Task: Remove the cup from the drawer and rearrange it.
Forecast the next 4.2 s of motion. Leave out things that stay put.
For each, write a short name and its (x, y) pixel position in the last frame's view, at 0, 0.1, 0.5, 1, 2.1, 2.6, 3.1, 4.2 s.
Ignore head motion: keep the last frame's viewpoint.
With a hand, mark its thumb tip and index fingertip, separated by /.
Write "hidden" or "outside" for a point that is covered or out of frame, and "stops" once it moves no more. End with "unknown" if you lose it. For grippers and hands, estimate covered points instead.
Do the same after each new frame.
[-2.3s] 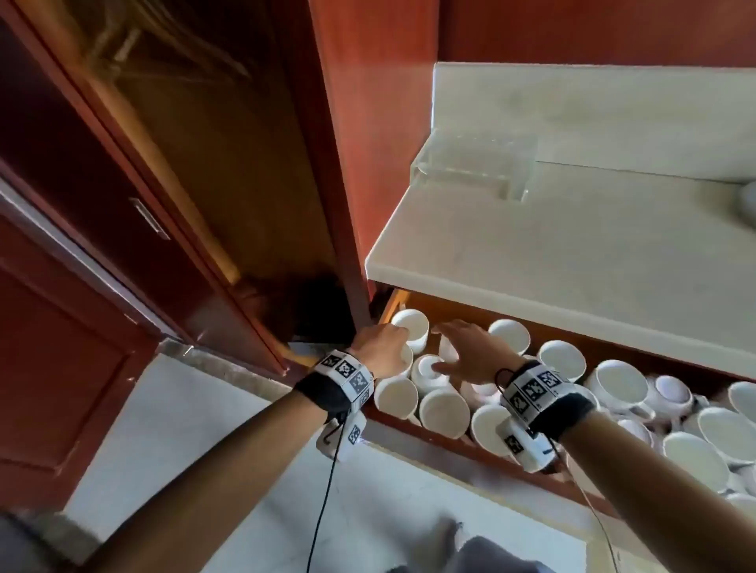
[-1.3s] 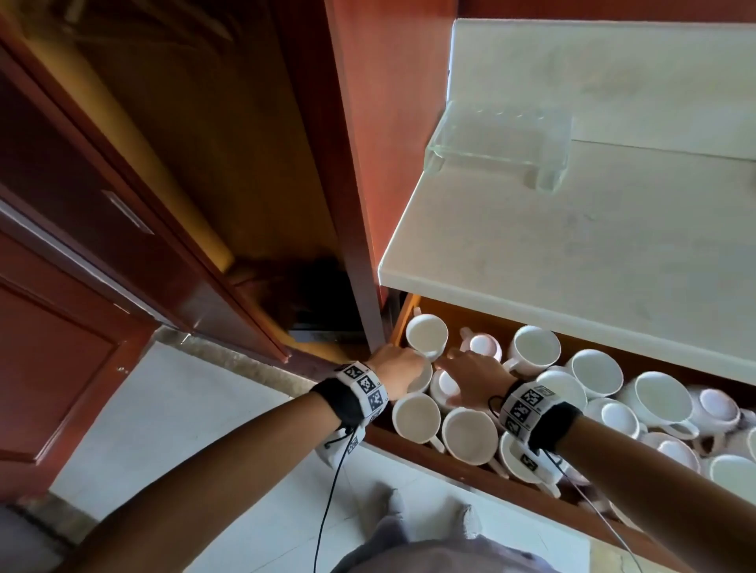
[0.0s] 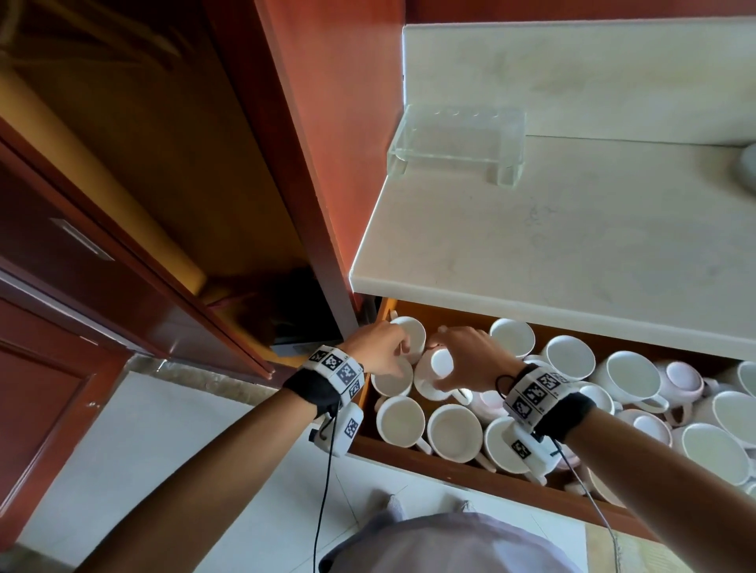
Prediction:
white ceramic cup: (435, 370) (439, 365) (453, 340) (470, 322) (464, 354) (451, 372) (445, 380) (448, 382)
left hand: (403, 373)/(406, 350) (411, 375)/(413, 335) (449, 372)/(448, 318) (470, 349)/(455, 290) (449, 376)/(440, 346) (430, 394)/(425, 384) (429, 384)/(423, 374) (425, 342)/(438, 325)
right hand: (433, 383)/(429, 347) (439, 377)/(437, 341) (469, 351)/(474, 317) (490, 351)/(491, 306) (461, 387)/(470, 327) (451, 402)/(445, 340) (445, 407)/(436, 355) (475, 364)/(448, 325)

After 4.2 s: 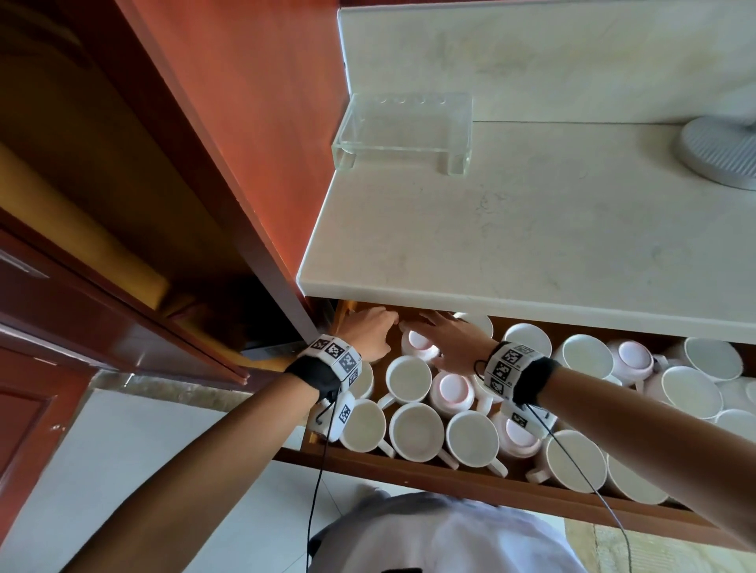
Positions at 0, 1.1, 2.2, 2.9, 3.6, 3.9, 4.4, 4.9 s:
pinkish-white ceramic cup: (419, 343) (426, 347) (440, 343) (446, 334) (465, 340) (459, 352) (442, 354) (435, 348)
left hand: (382, 342)/(395, 323) (397, 364)/(402, 318) (422, 367)/(418, 312) (461, 332)/(413, 287) (420, 320)/(421, 304) (419, 321)/(421, 313) (423, 336)/(419, 329) (398, 366)/(390, 362)
right hand: (433, 360)/(404, 322) (443, 361)/(426, 313) (460, 360)/(464, 313) (434, 376)/(446, 294) (470, 363)/(474, 313) (458, 388)/(457, 312) (443, 386)/(444, 326) (442, 383)/(440, 329)

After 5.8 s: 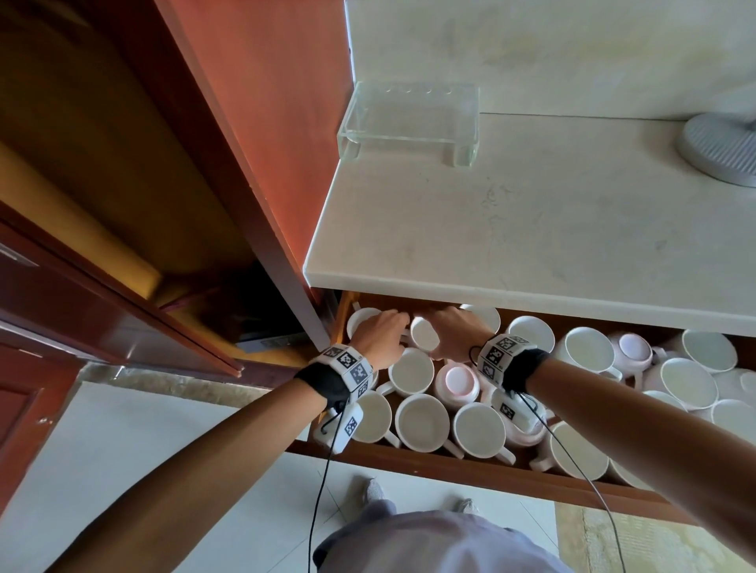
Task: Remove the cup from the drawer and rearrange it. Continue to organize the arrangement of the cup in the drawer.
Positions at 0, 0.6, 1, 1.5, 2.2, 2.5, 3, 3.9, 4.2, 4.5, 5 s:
pinkish-white ceramic cup: (456, 384) (456, 384) (450, 388) (448, 387) (482, 356) (497, 340) (497, 321) (567, 335) (565, 337) (516, 358) (468, 367)
left hand: (397, 343)/(401, 327) (402, 339)/(410, 330) (405, 354)/(419, 346) (411, 357)/(417, 350) (471, 390)/(471, 333) (485, 376)/(480, 319) (516, 354)/(496, 295) (541, 312)/(541, 304) (537, 323)/(544, 315) (506, 341)/(505, 340) (432, 355)/(444, 337)
right hand: (428, 356)/(416, 317) (449, 367)/(441, 333) (450, 399)/(440, 364) (455, 391)/(443, 368) (498, 361)/(501, 331) (526, 344)/(525, 326) (526, 360)/(532, 300) (576, 378)/(606, 316) (572, 380)/(597, 309) (541, 395)/(535, 326) (466, 399)/(486, 346)

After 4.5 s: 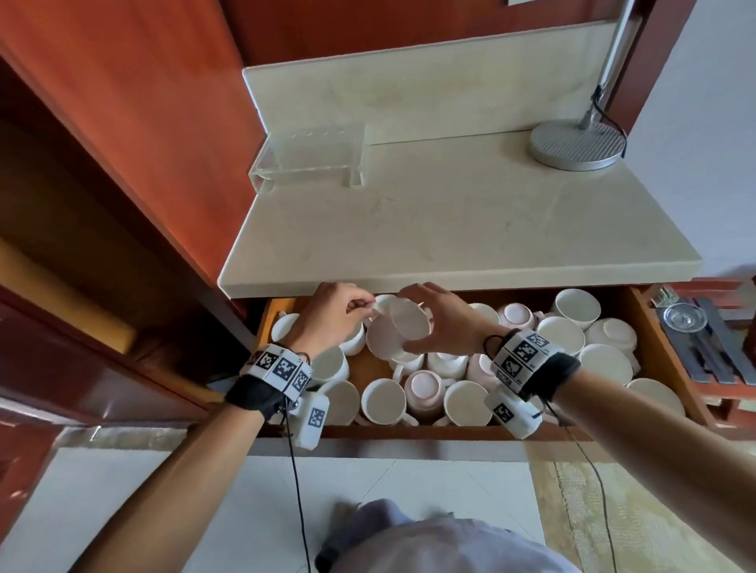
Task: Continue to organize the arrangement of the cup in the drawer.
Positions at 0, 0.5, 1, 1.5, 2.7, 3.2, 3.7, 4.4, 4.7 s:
pinkish-white ceramic cup: (397, 330) (365, 346) (361, 355) (360, 360) (374, 367) stops
white ceramic cup: (448, 363) (448, 363) (448, 363) (448, 363) (448, 363) (445, 355) (440, 360) (448, 333) (442, 298)
left hand: (373, 311)/(373, 311) (331, 340)/(343, 323) (329, 340)/(336, 342) (326, 337)/(332, 341) (373, 328)/(381, 330) (402, 346)/(413, 341) (404, 330)/(412, 324) (436, 352)/(427, 304) (441, 330)/(429, 285)
right hand: (405, 351)/(399, 297) (353, 368)/(370, 322) (351, 379)/(365, 335) (353, 376)/(362, 337) (419, 356)/(416, 330) (439, 372)/(437, 333) (448, 356)/(433, 340) (455, 340)/(444, 306) (459, 300)/(453, 267)

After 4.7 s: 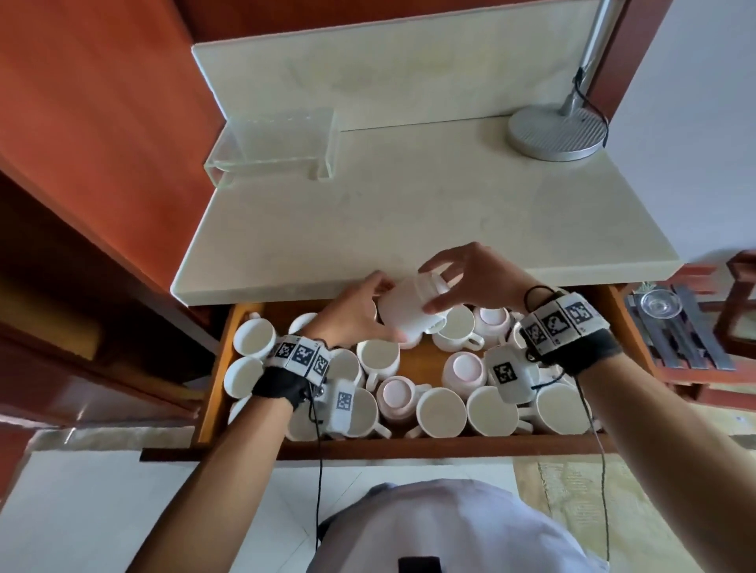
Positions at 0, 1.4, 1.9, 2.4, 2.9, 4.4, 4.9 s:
white ceramic cup: (411, 305) (409, 275) (412, 270) (431, 302) (424, 332) (414, 356) (417, 356)
left hand: (409, 341)/(397, 291) (387, 317)/(377, 255) (418, 308)/(399, 259) (414, 333)/(406, 296) (375, 361)/(378, 349) (369, 382)/(372, 365) (391, 398)/(405, 378)
right hand: (426, 311)/(421, 274) (403, 308)/(426, 254) (409, 300)/(412, 220) (425, 330)/(425, 271) (430, 357)/(416, 308) (420, 383)/(404, 335) (430, 377)/(403, 337)

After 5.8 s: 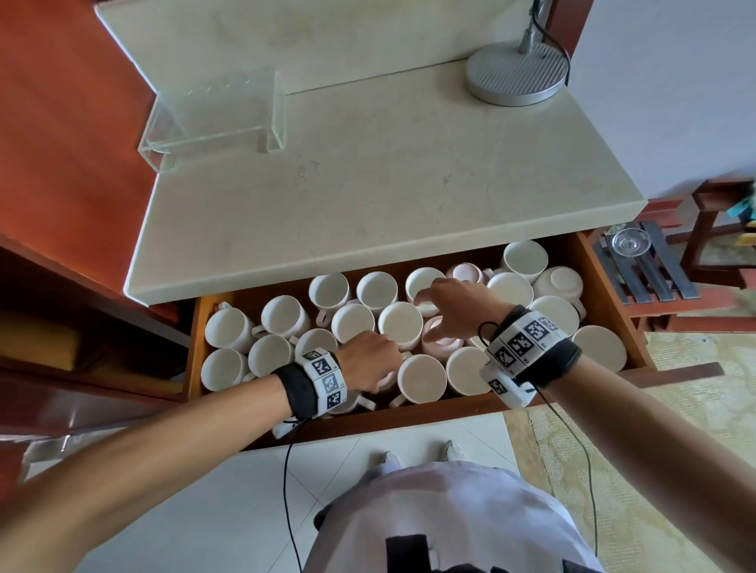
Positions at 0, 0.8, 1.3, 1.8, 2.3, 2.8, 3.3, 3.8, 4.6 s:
pinkish-white ceramic cup: (385, 378) (372, 334) (342, 285) (350, 279) (378, 307) (379, 346) (372, 364) (375, 371) (376, 373)
left hand: (370, 379)/(371, 372) (370, 354)/(369, 325) (333, 313)/(329, 255) (328, 280)/(319, 230) (350, 293)/(351, 285) (359, 372)/(355, 353) (336, 382)/(331, 374) (332, 382)/(347, 370) (318, 374)/(348, 362)
right hand: (424, 337)/(418, 301) (398, 351)/(383, 308) (358, 322)/(352, 277) (357, 312)/(354, 250) (380, 328)/(369, 273) (397, 370)/(362, 326) (391, 380)/(341, 351) (393, 357)/(348, 369) (402, 367)/(349, 372)

